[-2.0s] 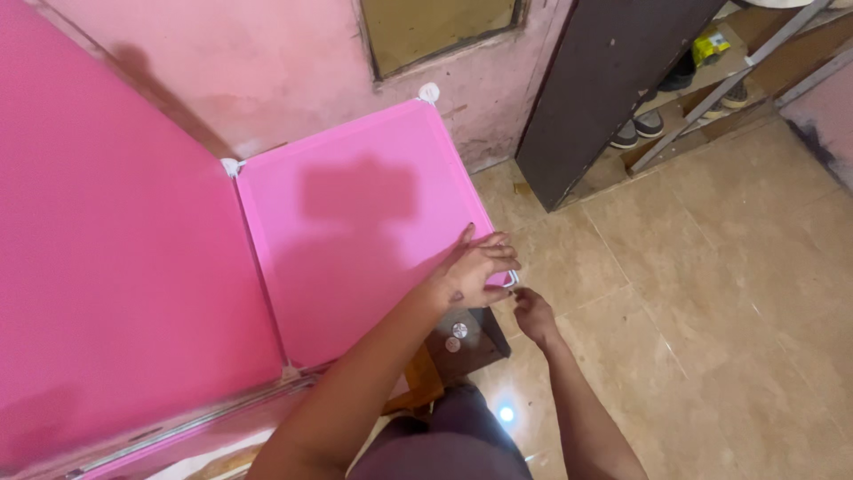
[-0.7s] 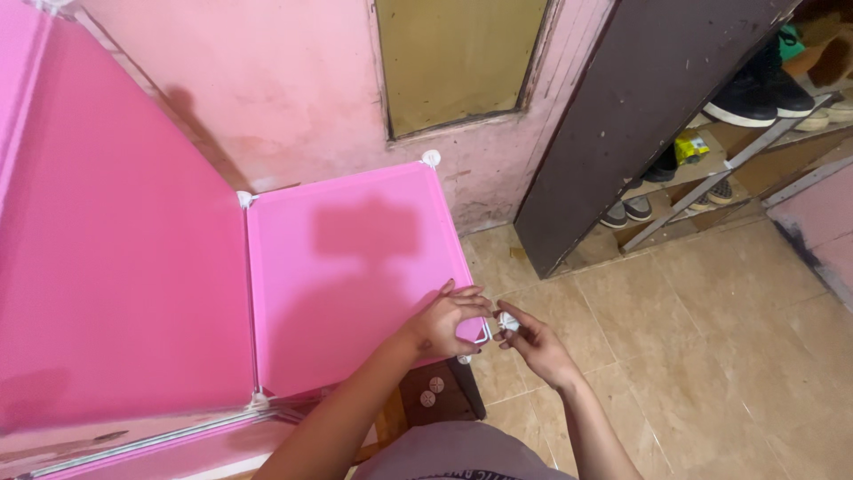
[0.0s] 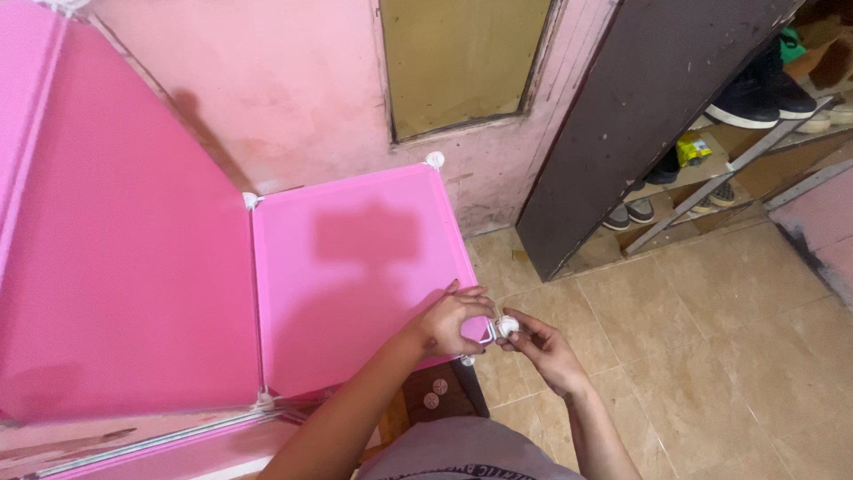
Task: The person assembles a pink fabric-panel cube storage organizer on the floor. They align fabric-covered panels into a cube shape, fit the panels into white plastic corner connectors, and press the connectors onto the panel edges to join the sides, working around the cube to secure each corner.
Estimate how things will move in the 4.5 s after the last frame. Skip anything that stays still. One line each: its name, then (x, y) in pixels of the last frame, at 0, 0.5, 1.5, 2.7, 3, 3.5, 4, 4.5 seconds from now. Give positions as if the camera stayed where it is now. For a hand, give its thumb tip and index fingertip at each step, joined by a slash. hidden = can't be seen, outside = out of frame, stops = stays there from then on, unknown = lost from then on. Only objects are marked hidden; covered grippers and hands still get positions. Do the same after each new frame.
white plastic corner connector: (508, 325) (504, 329) (503, 325) (503, 328) (501, 329) (490, 331) stops
right hand: (512, 336)/(505, 312) (513, 335)/(503, 318) (503, 340)/(505, 317) (501, 344)/(505, 320) (498, 343)/(502, 320) (490, 343)/(491, 320) (487, 344)/(489, 327) (498, 342)/(489, 328)

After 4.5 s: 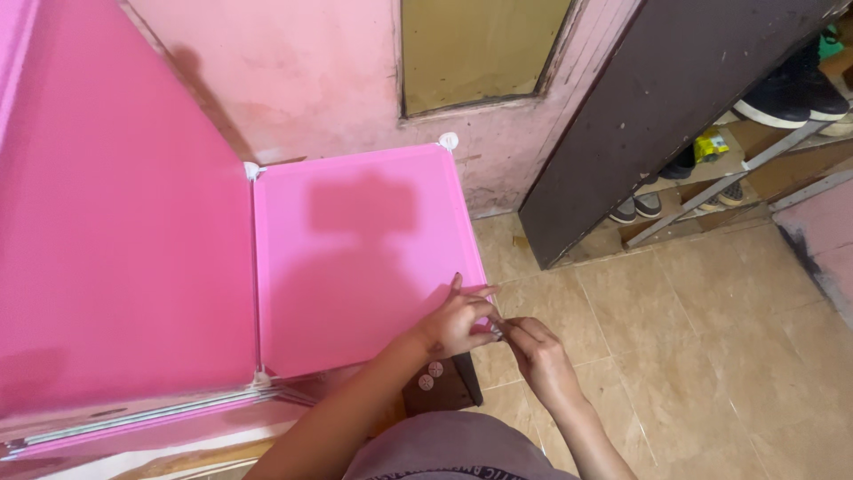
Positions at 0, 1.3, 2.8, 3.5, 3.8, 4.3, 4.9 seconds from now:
left hand: (495, 340)/(496, 326) (482, 346)/(492, 316) (459, 338)/(479, 297) (468, 334)/(477, 300) (470, 335)/(479, 301) (496, 358)/(502, 324) (500, 349)/(502, 338)

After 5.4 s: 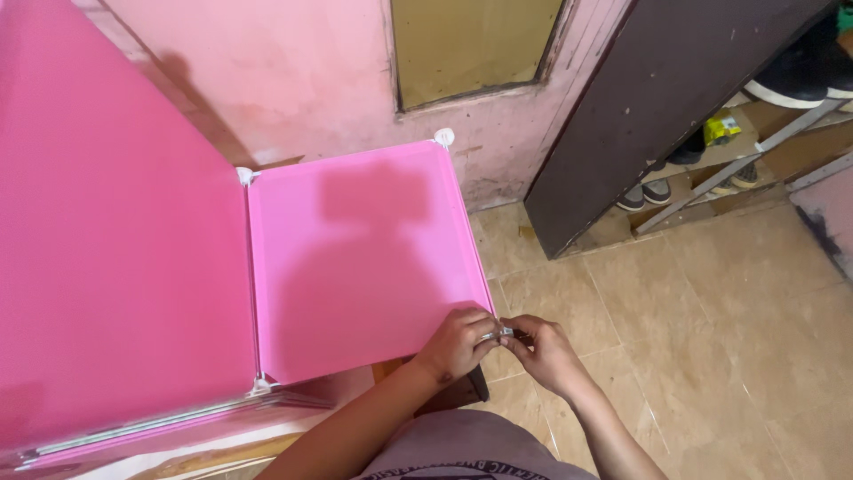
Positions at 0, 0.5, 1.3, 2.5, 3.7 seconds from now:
white plastic corner connector: (505, 332) (502, 326) (502, 329) (495, 337) (482, 334)
left hand: (499, 342)/(498, 331) (489, 345)/(493, 321) (496, 347)/(491, 324) (490, 346)/(486, 336) (455, 350)/(463, 341)
right hand: (503, 339)/(501, 324) (517, 323)/(512, 312) (501, 339)/(499, 324) (502, 345)/(494, 332) (483, 342)/(482, 330)

